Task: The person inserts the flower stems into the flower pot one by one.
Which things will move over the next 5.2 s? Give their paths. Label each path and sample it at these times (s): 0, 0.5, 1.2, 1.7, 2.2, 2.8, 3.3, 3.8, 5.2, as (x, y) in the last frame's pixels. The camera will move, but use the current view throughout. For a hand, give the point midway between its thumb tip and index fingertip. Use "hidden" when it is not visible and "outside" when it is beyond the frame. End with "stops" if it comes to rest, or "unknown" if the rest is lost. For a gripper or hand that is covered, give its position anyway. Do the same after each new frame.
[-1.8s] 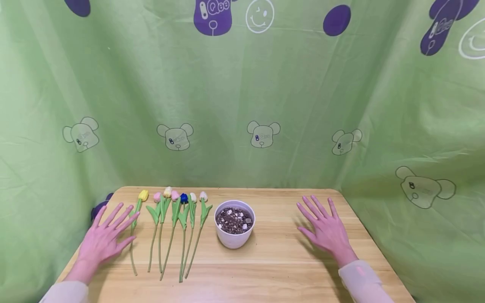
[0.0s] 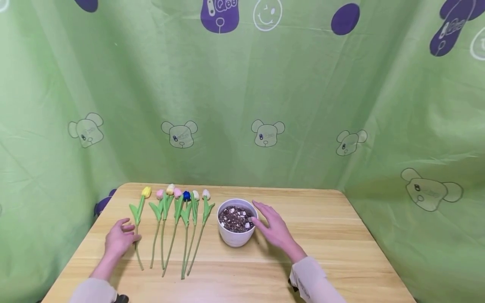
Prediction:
yellow tulip: (137, 221) (138, 222) (141, 222) (143, 221) (144, 213) (160, 197) (179, 182) (203, 170) (246, 168)
left hand: (148, 226) (149, 229) (154, 231) (155, 229) (156, 226) (173, 212) (193, 201) (218, 189) (256, 183)

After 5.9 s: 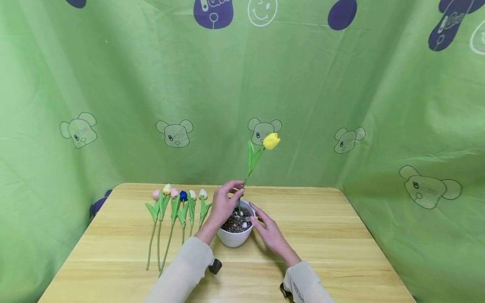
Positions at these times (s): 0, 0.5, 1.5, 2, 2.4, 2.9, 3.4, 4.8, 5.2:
left hand: (256, 186) (258, 190) (260, 193) stops

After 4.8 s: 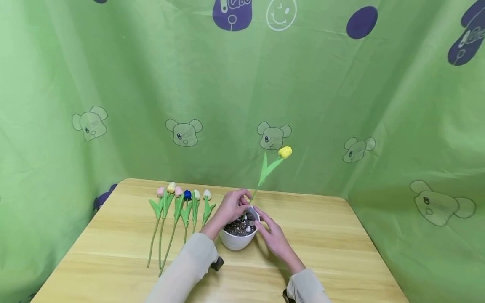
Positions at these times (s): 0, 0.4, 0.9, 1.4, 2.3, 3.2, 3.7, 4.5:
left hand: (262, 202) (263, 200) (262, 200) (261, 199) (259, 198) (218, 200) (179, 215) (170, 226)

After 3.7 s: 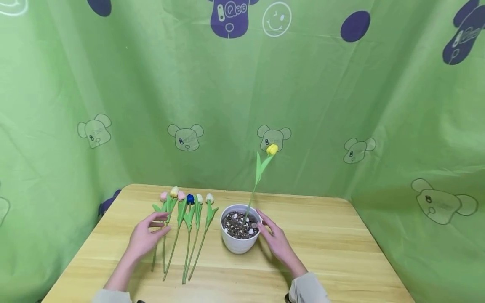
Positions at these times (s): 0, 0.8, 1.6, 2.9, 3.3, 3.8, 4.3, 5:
pink tulip: (162, 215) (162, 215) (162, 220) (161, 214) (159, 209) (166, 201) (171, 190) (202, 176)
left hand: (182, 219) (173, 229) (173, 232) (172, 231) (171, 227) (177, 221) (185, 215) (215, 200)

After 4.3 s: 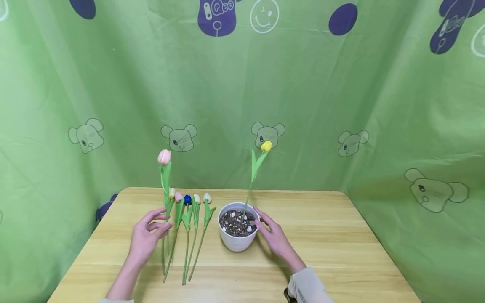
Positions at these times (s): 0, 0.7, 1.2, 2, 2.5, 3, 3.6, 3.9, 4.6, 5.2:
pink tulip: (166, 192) (196, 176) (212, 168) (225, 166) (227, 169) (229, 170) (226, 171) (226, 171) (235, 174) (238, 176)
left hand: (182, 216) (211, 200) (229, 192) (241, 186) (243, 187) (244, 189) (243, 190) (243, 190) (247, 195) (248, 199)

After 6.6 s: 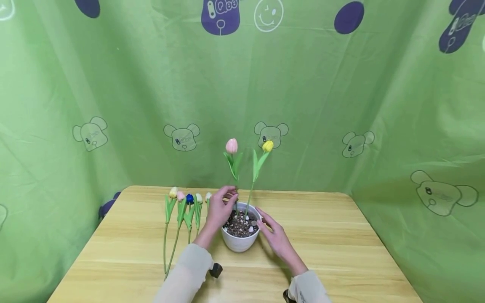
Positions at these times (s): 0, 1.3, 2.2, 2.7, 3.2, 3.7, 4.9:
left hand: (249, 191) (250, 194) (250, 193) (250, 193) (250, 192) (245, 192) (183, 220)

